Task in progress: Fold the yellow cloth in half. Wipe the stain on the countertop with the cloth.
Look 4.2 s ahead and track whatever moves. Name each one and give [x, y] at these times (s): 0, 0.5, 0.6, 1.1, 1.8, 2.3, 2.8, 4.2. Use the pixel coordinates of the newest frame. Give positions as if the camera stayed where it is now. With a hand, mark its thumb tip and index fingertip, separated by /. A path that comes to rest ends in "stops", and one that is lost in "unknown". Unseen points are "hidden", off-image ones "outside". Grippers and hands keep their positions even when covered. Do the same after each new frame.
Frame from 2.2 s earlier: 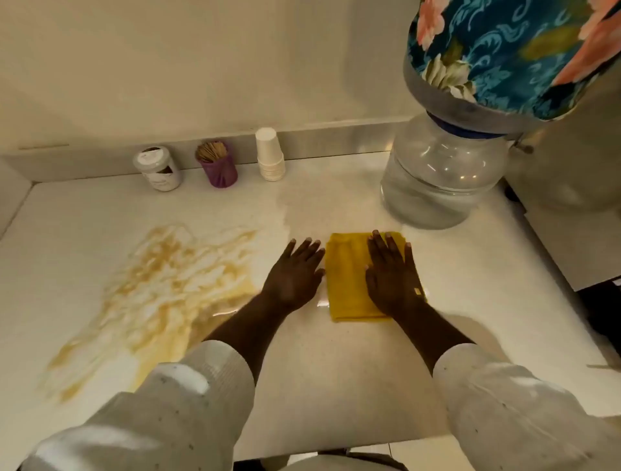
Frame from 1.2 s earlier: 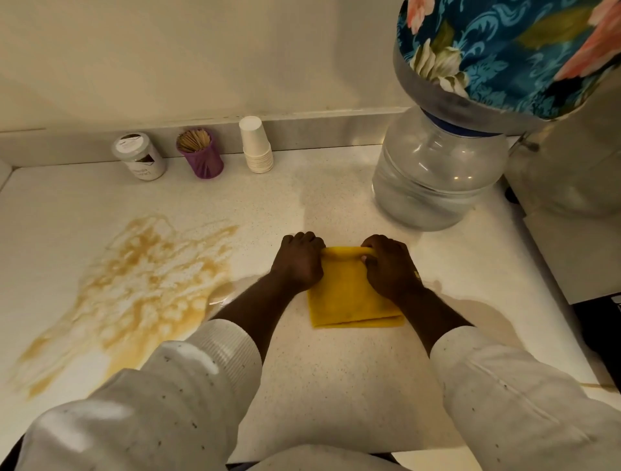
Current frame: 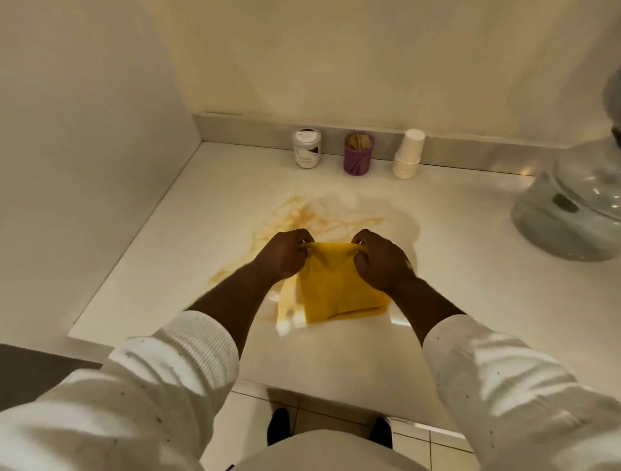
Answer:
yellow cloth: [341, 283] [311, 279] [313, 278] [324, 277] [349, 235] [324, 215] [315, 244] [297, 211]
left hand: [305, 249]/[309, 247] [279, 253]/[285, 234] [276, 250]/[279, 230] [241, 235]/[236, 213] [241, 226]/[235, 208] [240, 228]/[236, 208] [238, 227]/[235, 207] [234, 222]/[232, 204]
right hand: [359, 254]/[355, 245] [326, 269]/[336, 251] [320, 272]/[328, 256] [299, 271]/[315, 246] [327, 227]/[350, 211] [301, 210]/[322, 192] [290, 241]/[308, 218] [275, 208]/[294, 190]

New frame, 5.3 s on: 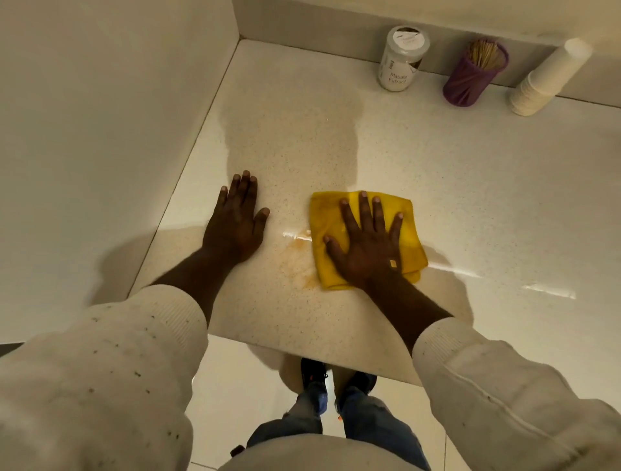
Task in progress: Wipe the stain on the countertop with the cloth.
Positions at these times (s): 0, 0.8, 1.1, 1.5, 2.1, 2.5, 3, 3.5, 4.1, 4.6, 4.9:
yellow cloth: [367, 240] [349, 266] [420, 284] [357, 295] [401, 247] [397, 194] [347, 227] [451, 196] [389, 167] [406, 239] [446, 269]
left hand: [264, 210]/[251, 179] [258, 207]/[246, 177] [259, 209]/[247, 178] [261, 210]/[250, 179] [262, 210]/[252, 180] [262, 209]/[252, 178] [264, 208]/[253, 177] [326, 189]/[316, 157] [355, 187]/[343, 158] [368, 210]/[358, 174] [416, 247]/[415, 223]
right hand: [326, 235]/[347, 198] [318, 269]/[333, 228] [383, 280]/[407, 245] [318, 294]/[340, 252] [364, 240]/[388, 207] [362, 184]/[388, 158] [317, 227]/[333, 188] [416, 187]/[441, 161] [355, 161]/[376, 132] [372, 232]/[394, 200] [418, 257]/[437, 227]

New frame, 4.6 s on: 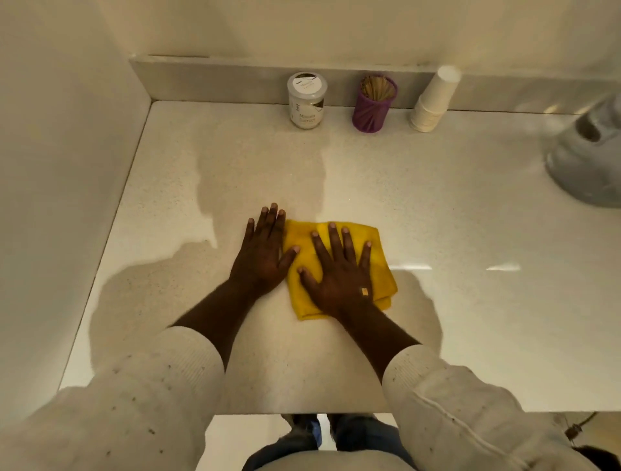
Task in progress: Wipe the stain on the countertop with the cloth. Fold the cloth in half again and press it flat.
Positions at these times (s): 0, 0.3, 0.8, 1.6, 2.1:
yellow cloth: [339, 269] [379, 291] [379, 288] [459, 277] [535, 234]
left hand: [298, 249]/[283, 215] [348, 276]/[344, 252] [353, 272]/[344, 249] [443, 255]/[437, 249] [516, 211]/[512, 195]
right hand: [305, 269]/[322, 234] [351, 285]/[365, 252] [399, 275]/[391, 252] [497, 253]/[481, 242] [565, 226]/[558, 207]

